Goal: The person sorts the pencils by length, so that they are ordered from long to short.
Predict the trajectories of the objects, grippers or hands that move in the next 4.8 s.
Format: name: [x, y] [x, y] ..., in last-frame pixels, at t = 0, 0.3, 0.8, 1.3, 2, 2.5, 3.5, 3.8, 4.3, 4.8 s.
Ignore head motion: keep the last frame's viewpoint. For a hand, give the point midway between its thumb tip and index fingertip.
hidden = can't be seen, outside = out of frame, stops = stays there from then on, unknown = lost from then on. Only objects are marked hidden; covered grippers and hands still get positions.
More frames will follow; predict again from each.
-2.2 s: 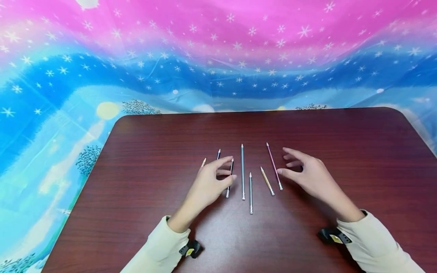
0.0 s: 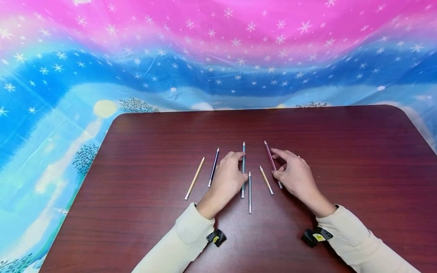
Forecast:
long teal pencil: [244, 170] [244, 170] [244, 169] [244, 169] [244, 169] [242, 166] [221, 155] [208, 149] [186, 141] [177, 133]
long pink pencil: [273, 165] [273, 165] [273, 164] [274, 163] [273, 163] [272, 163] [257, 157] [245, 151] [225, 139] [210, 133]
left hand: [249, 164] [249, 165] [248, 163] [248, 163] [249, 164] [247, 162] [224, 150] [210, 144] [188, 136] [178, 129]
right hand: [276, 160] [277, 160] [277, 161] [278, 163] [278, 164] [276, 163] [259, 153] [247, 147] [226, 137] [212, 130]

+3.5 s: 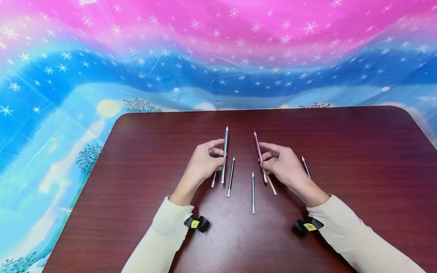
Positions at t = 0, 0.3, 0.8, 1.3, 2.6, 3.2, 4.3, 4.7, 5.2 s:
long teal pencil: [225, 155] [211, 149] [189, 141] [180, 133] [175, 134] stops
long pink pencil: [260, 157] [248, 151] [228, 139] [213, 133] [194, 133] [195, 133] [188, 133] [185, 133] [185, 134]
left hand: [227, 151] [213, 144] [191, 136] [182, 129] [175, 131] stops
right hand: [262, 154] [250, 148] [229, 137] [215, 130] [196, 130] [197, 130] [190, 131] [187, 130] [186, 131]

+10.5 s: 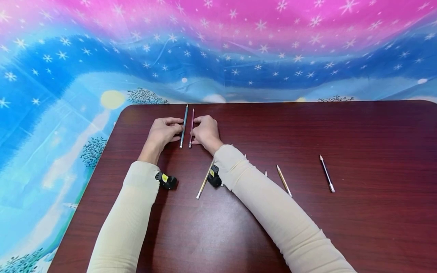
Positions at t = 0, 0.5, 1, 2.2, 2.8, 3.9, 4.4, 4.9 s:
left hand: [185, 123] [185, 123] [185, 123] [185, 123] [184, 126] [204, 157] [208, 168] [211, 172]
right hand: [193, 126] [193, 126] [193, 126] [191, 125] [203, 124] [248, 151] [253, 163] [248, 167]

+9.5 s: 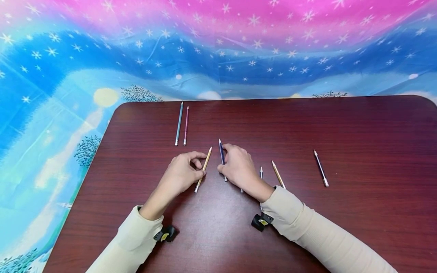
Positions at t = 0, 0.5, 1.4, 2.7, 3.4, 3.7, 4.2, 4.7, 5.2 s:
long yellow pencil: [203, 170] [204, 169] [203, 165] [201, 147] [195, 131] stops
dark blue pencil: [223, 160] [223, 160] [223, 159] [220, 152] [217, 144] [218, 144] [219, 142] stops
left hand: [207, 165] [208, 165] [206, 163] [203, 143] [197, 126] stops
right hand: [224, 157] [224, 156] [224, 156] [221, 146] [218, 138] stops

